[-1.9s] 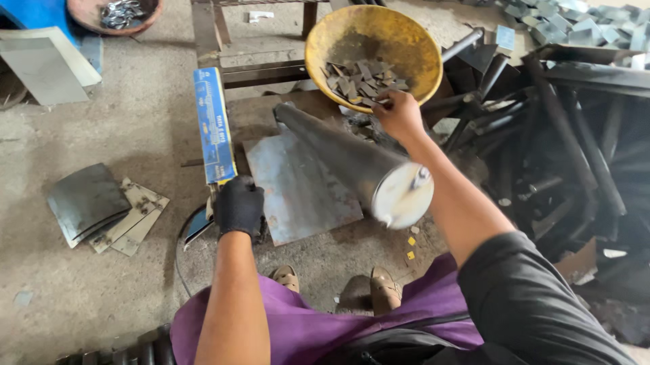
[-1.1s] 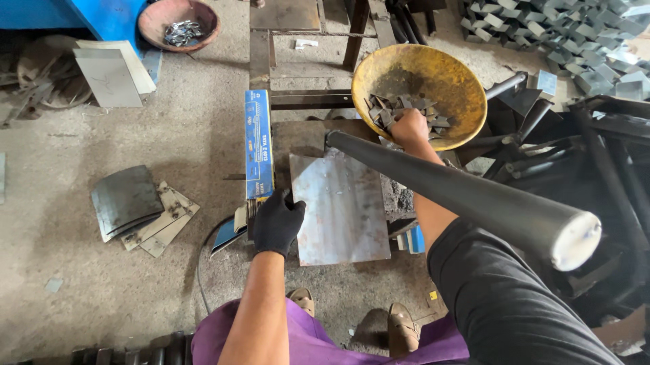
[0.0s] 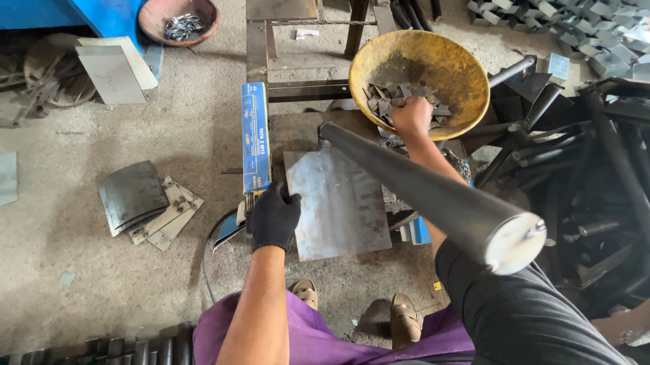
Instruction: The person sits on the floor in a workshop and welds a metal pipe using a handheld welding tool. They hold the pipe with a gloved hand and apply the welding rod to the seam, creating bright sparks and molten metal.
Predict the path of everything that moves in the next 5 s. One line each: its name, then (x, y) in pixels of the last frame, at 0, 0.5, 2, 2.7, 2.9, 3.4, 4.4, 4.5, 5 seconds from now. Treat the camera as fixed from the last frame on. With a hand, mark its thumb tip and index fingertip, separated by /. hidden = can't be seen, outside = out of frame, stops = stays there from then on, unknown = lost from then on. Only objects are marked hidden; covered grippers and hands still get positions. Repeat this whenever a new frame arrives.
curved steel plate: (336, 205) (338, 205) (366, 306) stops
small flat metal piece: (399, 102) hidden (343, 206) (458, 157) (461, 163) (452, 158) (479, 183) (478, 188) (417, 178)
left hand: (298, 194)/(282, 184) (298, 191)/(271, 177) (342, 202)/(344, 190) (452, 169)/(461, 146) (436, 176)/(457, 152) (441, 169)/(445, 149) (469, 193)/(462, 182) (466, 196)/(457, 191) (419, 191)/(413, 183)
right hand: (401, 104)/(403, 105) (426, 153)/(428, 151) (360, 216)/(363, 206) (358, 209)/(364, 192) (359, 206)/(364, 190) (316, 199)/(317, 172) (371, 195)/(391, 167) (409, 199)/(430, 170) (513, 284)/(504, 308)

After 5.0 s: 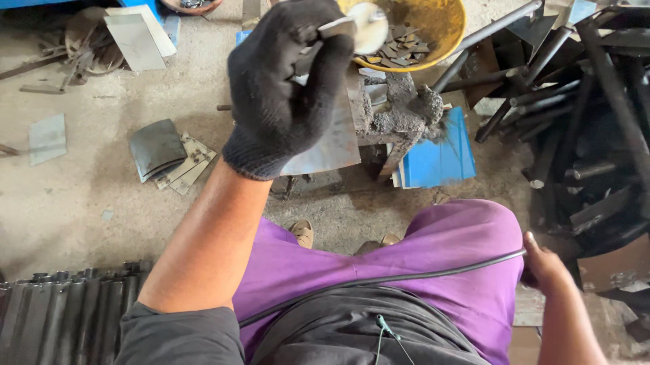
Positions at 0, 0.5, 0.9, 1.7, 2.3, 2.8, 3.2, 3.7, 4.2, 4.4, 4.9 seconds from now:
small flat metal piece: (337, 28) (267, 123) (283, 140) (280, 174) (316, 160) (315, 158) (314, 158) (316, 158) (314, 158) (316, 158) (310, 160)
welding electrode holder with cable: (530, 270) (531, 220) (588, 121) (414, 125) (350, 165) (345, 169) (348, 167) (351, 166) (352, 165) (353, 164) (368, 169)
left hand: (339, 40)/(337, 36) (263, 123)/(266, 126) (290, 151)/(287, 150) (286, 185)/(286, 183) (318, 171)/(320, 172) (315, 168)/(318, 167) stops
right hand: (525, 231)/(516, 257) (541, 213)/(540, 202) (649, 124)/(592, 102) (410, 157)/(399, 133) (355, 188)/(361, 174) (354, 189)/(358, 178) (358, 189)/(363, 179) (359, 188)/(364, 177) (360, 187)/(368, 178) (361, 186)/(368, 177) (368, 177)/(365, 162)

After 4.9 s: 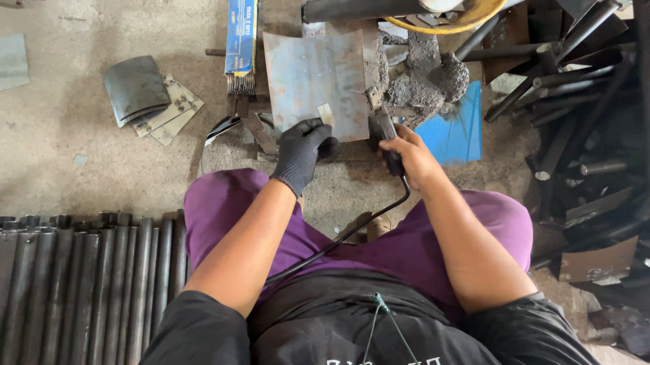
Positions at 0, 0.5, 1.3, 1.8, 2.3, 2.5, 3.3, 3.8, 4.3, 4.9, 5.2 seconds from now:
small flat metal piece: (325, 115) (312, 60) hidden hidden hidden hidden hidden hidden hidden hidden hidden
welding electrode holder with cable: (386, 132) (370, 81) (357, 55) (349, 41) (338, 56) (337, 45) (340, 50) (341, 52) (329, 67) (340, 73) (340, 73)
left hand: (326, 127)/(327, 125) (313, 70)/(308, 72) (319, 54)/(304, 39) (307, 60)/(304, 59) (314, 59)/(314, 53) (312, 59)/(311, 52) (314, 60)/(311, 58) (315, 65)/(313, 65) (316, 71)/(314, 69) (314, 74)/(312, 71) (314, 76)/(311, 72)
right hand: (385, 142)/(383, 124) (391, 63)/(367, 75) (372, 70)/(354, 77) (360, 59)/(340, 69) (347, 54)/(335, 57) (348, 58)/(338, 62) (352, 72)/(343, 78) (344, 68)/(341, 70) (328, 70)/(332, 66) (351, 62)/(334, 78) (351, 61)/(332, 77)

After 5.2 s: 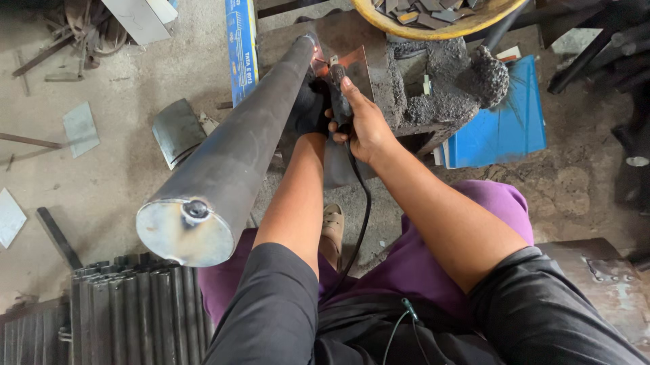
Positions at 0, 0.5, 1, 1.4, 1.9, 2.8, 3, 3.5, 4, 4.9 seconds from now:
welding electrode holder with cable: (340, 93) (339, 96) (337, 96) (336, 95) (363, 81) (376, 82) (362, 91) (342, 99) (343, 104) (353, 100)
left hand: (326, 87)/(324, 83) (325, 88)/(323, 83) (325, 87)/(322, 81) (324, 88)/(321, 81) (321, 81)/(313, 79) (305, 90)/(291, 80) (307, 90)/(293, 79) (315, 95)/(302, 83) (301, 119)/(289, 106) (283, 146)/(270, 133)
right hand: (348, 79)/(334, 97) (347, 80)/(333, 94) (345, 82)/(331, 96) (343, 80)/(330, 95) (379, 62)/(357, 81) (403, 64)/(374, 81) (379, 74)/(358, 90) (358, 82)/(339, 102) (351, 84)/(336, 91) (363, 81)/(346, 103)

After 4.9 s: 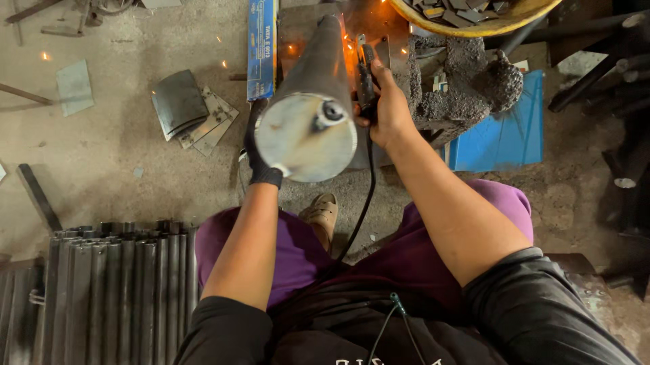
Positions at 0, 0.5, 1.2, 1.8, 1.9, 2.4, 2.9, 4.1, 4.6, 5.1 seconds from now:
welding electrode holder with cable: (366, 79) (362, 114) (364, 57) (387, 101) (390, 108) (380, 80) (440, 79) (495, 39) (466, 95) (458, 102)
thin welding rod: hidden hidden hidden hidden hidden hidden hidden (194, 217) (343, 132) (361, 129)
left hand: (290, 119)/(277, 104) (295, 146)/(287, 134) (295, 147)/(295, 136) (266, 115)/(262, 115) (260, 109)/(252, 108) (257, 109)/(258, 109) (262, 92)/(262, 97) (117, 191)/(120, 186) (340, 137)/(337, 132) (358, 133)/(354, 129)
right hand: (379, 60)/(358, 81) (376, 73)/(356, 87) (375, 65)/(356, 74) (393, 70)/(381, 85) (381, 79)/(379, 91) (383, 86)/(389, 73) (470, 73)/(441, 87) (470, 57)/(507, 40) (447, 119)/(474, 83) (444, 122)/(469, 84)

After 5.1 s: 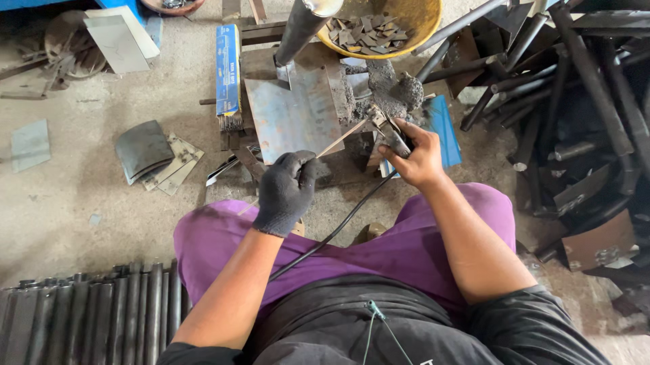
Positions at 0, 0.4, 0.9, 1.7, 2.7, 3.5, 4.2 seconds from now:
capped steel pipe: (302, 26) (302, 26) (302, 26) (278, 34) (205, 81) (208, 81) (197, 83)
welding electrode holder with cable: (391, 132) (392, 129) (388, 125) (432, 98) (384, 99) (370, 116) (382, 119)
thin welding rod: (315, 158) (316, 157) (311, 149) (358, 79) (334, 78) (316, 90) hidden
left hand: (313, 161)/(310, 158) (323, 158)/(321, 152) (319, 148)/(317, 145) (303, 61)/(286, 36) (271, 73)/(256, 59) (274, 75)/(255, 66) (275, 76)/(261, 71)
right hand: (383, 149)/(396, 118) (383, 150)/(394, 120) (378, 153)/(392, 123) (415, 121)/(432, 93) (365, 129)/(392, 88) (362, 153)/(379, 98) (374, 147)/(383, 104)

